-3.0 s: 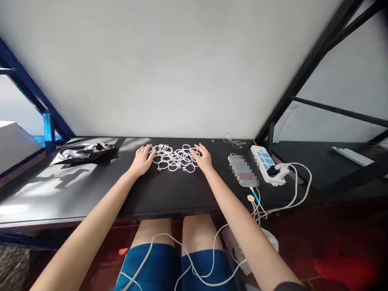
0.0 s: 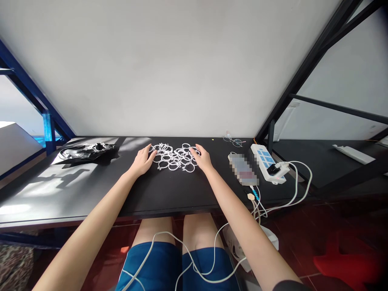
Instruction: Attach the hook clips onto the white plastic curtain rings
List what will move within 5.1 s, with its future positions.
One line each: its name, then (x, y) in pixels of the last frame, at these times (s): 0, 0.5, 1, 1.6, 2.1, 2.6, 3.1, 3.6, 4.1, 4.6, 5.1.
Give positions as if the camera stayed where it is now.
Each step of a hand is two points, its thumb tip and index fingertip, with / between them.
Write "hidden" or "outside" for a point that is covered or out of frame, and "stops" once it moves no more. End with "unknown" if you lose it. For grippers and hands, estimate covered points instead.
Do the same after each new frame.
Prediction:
white plastic curtain ring: hidden hidden hidden (193, 150) (192, 150) (195, 147) (198, 145) (201, 144) (202, 145) (200, 144) (204, 145)
left hand: (156, 151)/(151, 145) (156, 152)/(152, 145) (156, 151)/(152, 145) (156, 152)/(152, 145) (158, 158)/(157, 153) (157, 157)/(156, 152) (150, 150)/(148, 153) (150, 149)/(145, 157) (150, 148)/(151, 154) (148, 148)/(152, 152) (151, 149)/(153, 150)
right hand: (191, 149)/(194, 144) (191, 149)/(195, 144) (191, 149)/(195, 144) (190, 149)/(194, 145) (189, 154)/(190, 151) (191, 153)/(190, 154) (196, 151)/(194, 151) (200, 149)/(200, 147) stops

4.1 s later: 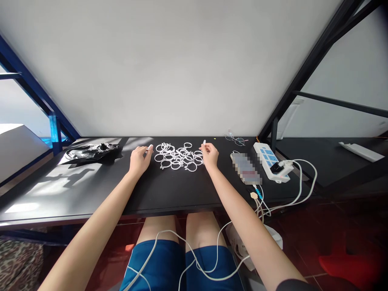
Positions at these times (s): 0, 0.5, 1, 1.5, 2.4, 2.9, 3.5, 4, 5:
white plastic curtain ring: (204, 144) (203, 143) (206, 144) (206, 143) (207, 142) (208, 142) (198, 158) hidden hidden
small white hook clip: hidden hidden hidden hidden hidden hidden (205, 144) (186, 140) (180, 147)
left hand: (152, 147)/(153, 154) (151, 147)/(155, 151) (154, 148)/(156, 150) (153, 148)/(155, 147) (151, 147)/(155, 147) (152, 153)/(153, 144) (157, 156)/(157, 153) (173, 144)/(173, 145) (180, 149)/(183, 143)
right hand: (203, 144)/(201, 147) (202, 145)/(201, 148) (202, 145)/(200, 147) (203, 150)/(201, 144) (204, 145)/(200, 146) (203, 146)/(204, 142) (202, 146)/(203, 140) (186, 137)/(185, 135) (181, 149)/(181, 148)

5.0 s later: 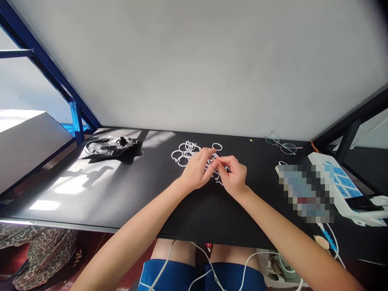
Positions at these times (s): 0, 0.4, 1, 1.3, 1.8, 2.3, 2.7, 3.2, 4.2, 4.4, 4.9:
left hand: (216, 163)/(219, 153) (217, 165)/(219, 160) (211, 163)/(215, 164) (209, 157)/(205, 168) (206, 160)/(205, 169) (206, 158)/(203, 169) (207, 158)/(202, 171) (208, 159)/(204, 170) (170, 150)/(160, 148) (169, 149)/(160, 147) (190, 152)/(186, 153)
right hand: (216, 163)/(216, 161) (215, 165)/(218, 169) (214, 165)/(218, 176) (213, 164)/(215, 175) (211, 166)/(215, 176) (211, 166)/(215, 176) (211, 166)/(215, 177) (211, 167)/(212, 177) (204, 170)/(204, 172) (205, 169)/(204, 172) (209, 167)/(206, 169)

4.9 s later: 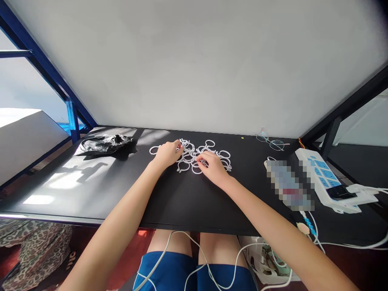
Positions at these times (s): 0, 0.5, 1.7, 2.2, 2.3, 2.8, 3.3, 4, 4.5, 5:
white plastic curtain ring: hidden hidden hidden (192, 146) (195, 149) (198, 150) stops
small white hook clip: hidden hidden (202, 156) (202, 148) (202, 149) stops
left hand: (183, 148)/(179, 149) (186, 149)/(183, 152) (180, 150)/(184, 150) (191, 152)/(194, 150) (196, 156)/(198, 151) (201, 156)/(201, 150) (199, 155)/(198, 156) stops
right hand: (201, 161)/(197, 163) (204, 160)/(198, 161) (205, 158)/(200, 159) (205, 151)/(203, 149) (204, 153)/(203, 152) (203, 154)/(201, 156) (203, 154)/(202, 148) (204, 153)/(201, 154) stops

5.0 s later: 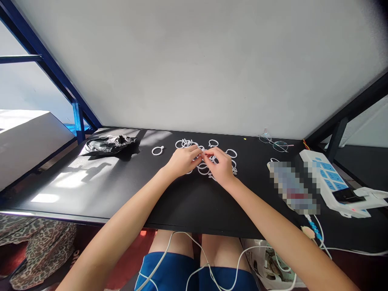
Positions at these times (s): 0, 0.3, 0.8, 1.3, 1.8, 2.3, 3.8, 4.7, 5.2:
left hand: (201, 155)/(199, 158) (202, 154)/(200, 151) (202, 154)/(203, 153) (202, 155)/(204, 153) (202, 155)/(203, 155) (202, 156)/(203, 154) (195, 163)/(195, 165) stops
right hand: (204, 154)/(203, 156) (205, 154)/(205, 157) (205, 153)/(206, 156) (204, 153)/(205, 159) (203, 154)/(206, 158) (203, 154)/(205, 160) (197, 162)/(201, 167) stops

